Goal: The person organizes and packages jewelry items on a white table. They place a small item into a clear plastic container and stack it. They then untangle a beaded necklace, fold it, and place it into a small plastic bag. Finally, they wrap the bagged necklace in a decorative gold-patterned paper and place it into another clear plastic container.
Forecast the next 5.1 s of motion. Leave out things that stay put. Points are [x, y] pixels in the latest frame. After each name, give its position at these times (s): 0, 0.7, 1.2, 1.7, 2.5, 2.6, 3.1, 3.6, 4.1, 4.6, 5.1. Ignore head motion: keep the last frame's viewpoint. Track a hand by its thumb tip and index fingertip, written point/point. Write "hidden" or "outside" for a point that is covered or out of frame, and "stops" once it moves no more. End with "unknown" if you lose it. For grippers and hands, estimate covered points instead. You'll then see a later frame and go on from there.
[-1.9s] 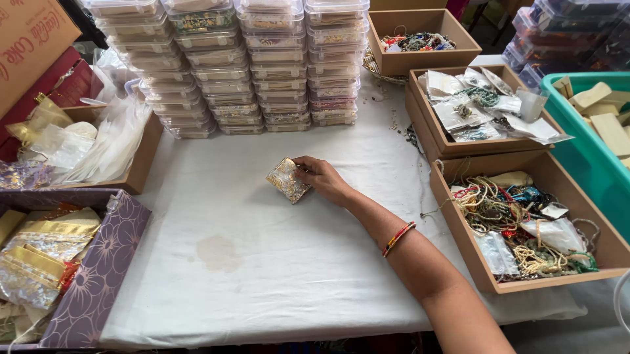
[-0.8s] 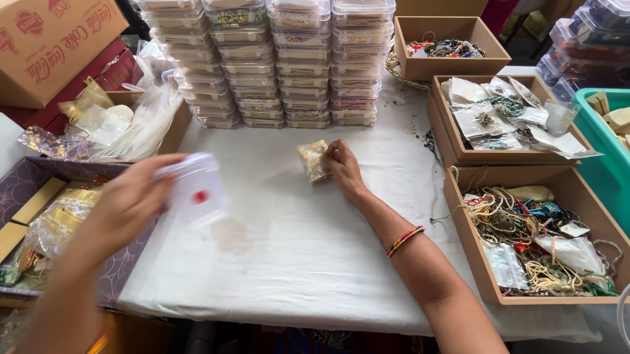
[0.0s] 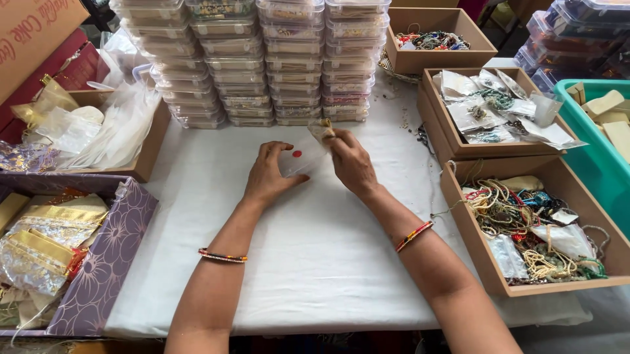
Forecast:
gold patterned pouch: [321, 133] [321, 140] [332, 134] [312, 152] [309, 174] [307, 175] hidden hidden hidden hidden hidden
clear plastic container with red sticker: [298, 160] [306, 162] [314, 164] [306, 155] [318, 163] [317, 162] [310, 164] [315, 164] [326, 129] outside outside
left hand: [307, 177]/[289, 147] [304, 159]/[295, 158] [312, 180]/[289, 144] [306, 184]/[285, 129] [315, 197]/[310, 146] [315, 195]/[306, 144] [309, 184]/[297, 155] [307, 185]/[302, 163] [288, 152]/[279, 132] [307, 169]/[299, 163] [308, 169]/[299, 163]
right hand: [327, 151]/[326, 138] [322, 161]/[327, 151] [336, 144]/[341, 140] [328, 152]/[325, 143] [313, 171]/[315, 168] [311, 172]/[314, 169] [320, 160]/[319, 147] [324, 184]/[318, 155] [345, 132]/[342, 129] outside outside

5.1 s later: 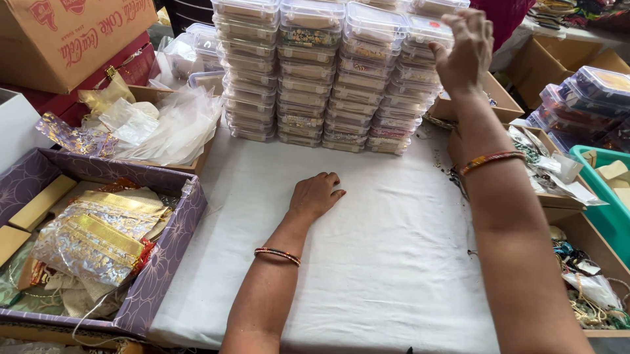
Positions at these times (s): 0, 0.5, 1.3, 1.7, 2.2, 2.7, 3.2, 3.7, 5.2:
blue beaded necklace: hidden hidden hidden hidden hidden hidden [612, 245] [425, 198] [425, 198]
gray-green beaded necklace: hidden hidden hidden hidden hidden hidden outside [352, 223] [335, 193]
bunch of cream bead strands: [592, 315] [592, 315] [572, 310] [585, 292] [571, 269] stops
small gold trinket: hidden hidden hidden hidden hidden hidden [580, 255] [382, 222] hidden
left hand: [344, 193]/[334, 186] [331, 195]/[325, 188] [320, 191]/[315, 188] [321, 192]/[315, 189] [321, 192]/[315, 190] [322, 194]/[316, 191] [323, 194]/[317, 192] [327, 192]/[323, 188] [318, 185]/[311, 184]
right hand: [436, 44]/[448, 21] [573, 162]/[591, 143] [549, 302]/[558, 294] [584, 284]/[580, 275] [596, 249]/[591, 233] [589, 309]/[581, 285] outside [422, 174]/[418, 151] [341, 210]/[338, 203]

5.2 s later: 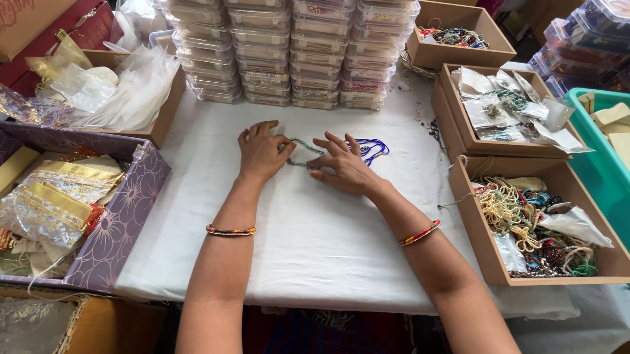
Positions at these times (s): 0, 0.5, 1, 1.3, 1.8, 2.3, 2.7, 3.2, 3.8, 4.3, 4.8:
blue beaded necklace: [370, 149] [370, 149] [370, 149] [357, 155] [358, 153] [334, 145] [341, 127] [319, 146] [319, 153] [312, 149] [322, 157]
gray-green beaded necklace: [303, 153] [295, 145] [312, 165] [313, 163] [318, 165] [307, 168] stops
small gold trinket: hidden hidden hidden hidden hidden [353, 123] [385, 109] [359, 131] [344, 141] [339, 145] [337, 144]
left hand: [294, 148]/[288, 147] [283, 140]/[279, 143] [279, 147]/[278, 136] [273, 148]/[275, 134] [288, 151]/[290, 144] [342, 156]/[337, 152] [314, 139]/[311, 140] [305, 136]/[301, 127] [330, 148]/[329, 146] [335, 153]/[337, 137] [332, 151]/[332, 149]
right hand: [314, 171]/[313, 165] [312, 175]/[314, 154] [333, 158]/[339, 156] [354, 139]/[361, 145] [361, 155]/[365, 148] [358, 128]/[352, 120] [393, 115]/[394, 103] [367, 130]/[361, 123] [345, 144]/[343, 136] stops

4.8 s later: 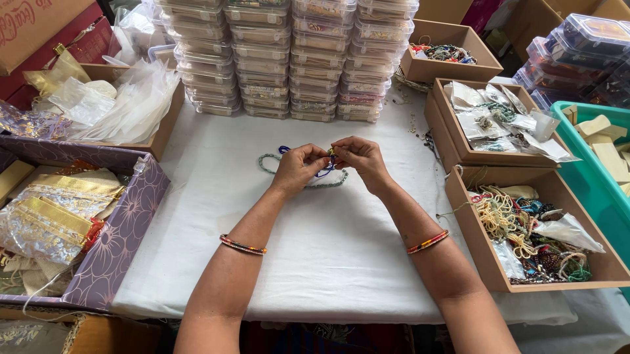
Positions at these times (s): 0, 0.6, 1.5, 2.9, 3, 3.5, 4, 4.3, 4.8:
blue beaded necklace: [321, 163] [319, 167] [317, 166] [321, 155] [324, 149] [348, 156] [345, 151] [341, 135] [317, 149]
left hand: [327, 159]/[327, 158] [328, 164]/[323, 163] [326, 163]/[319, 163] [296, 132]/[303, 141] [291, 130]/[298, 138] [280, 130]/[287, 131] [321, 150]/[327, 148] [301, 146]/[299, 139] [277, 141]/[279, 134]
right hand: [338, 149]/[334, 146] [335, 156]/[331, 152] [435, 102]/[476, 80] [363, 135]/[356, 140] [363, 131]/[354, 138] [365, 126]/[371, 120] [355, 130]/[354, 128] [392, 110]/[395, 110] [359, 156]/[356, 148]

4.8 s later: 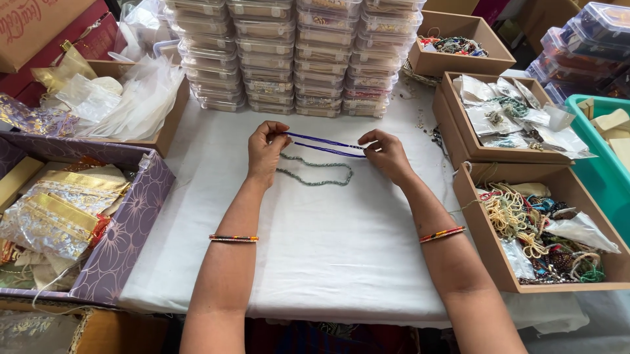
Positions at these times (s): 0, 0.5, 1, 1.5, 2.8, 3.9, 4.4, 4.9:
gray-green beaded necklace: [314, 171] [314, 171] [314, 171] [314, 171] [322, 161] [322, 164] [323, 164] [325, 160]
left hand: [285, 136]/[287, 129] [296, 151]/[294, 142] [277, 142]/[280, 140] [280, 144]/[278, 138] [278, 160]/[280, 155] [289, 165]/[294, 159] [291, 157]/[305, 152] [292, 151]/[295, 153]
right hand: [366, 151]/[364, 143] [373, 136]/[374, 135] [361, 143]/[369, 140] [358, 144]/[358, 138] [365, 163]/[360, 156] [355, 164]/[353, 161] [353, 164]/[348, 159] [357, 152]/[359, 147]

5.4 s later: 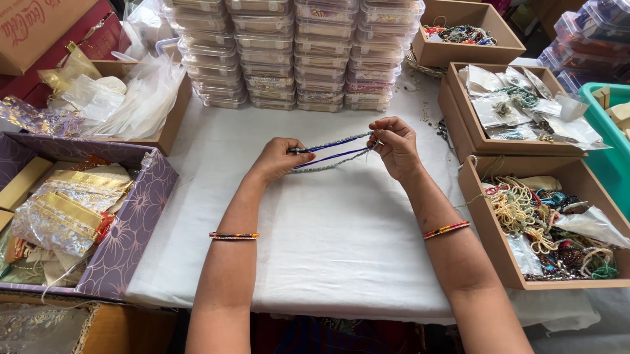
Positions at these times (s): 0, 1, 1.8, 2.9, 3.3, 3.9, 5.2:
blue beaded necklace: [334, 149] [331, 156] [315, 154] [324, 159] [325, 158] [313, 147] [320, 154]
gray-green beaded necklace: [333, 156] [326, 153] [311, 158] [321, 156] [320, 154] [308, 140] [315, 154]
left hand: [315, 152]/[309, 157] [332, 151]/[329, 153] [311, 140]/[322, 139] [323, 158]/[320, 156] [319, 146]/[323, 154] [307, 133]/[316, 133] [322, 147]/[321, 156]
right hand: [376, 131]/[378, 125] [329, 166]/[327, 131] [315, 176]/[324, 170] [326, 156]/[327, 147] [332, 147]/[337, 145] [323, 163]/[326, 155] [326, 158]/[322, 147]

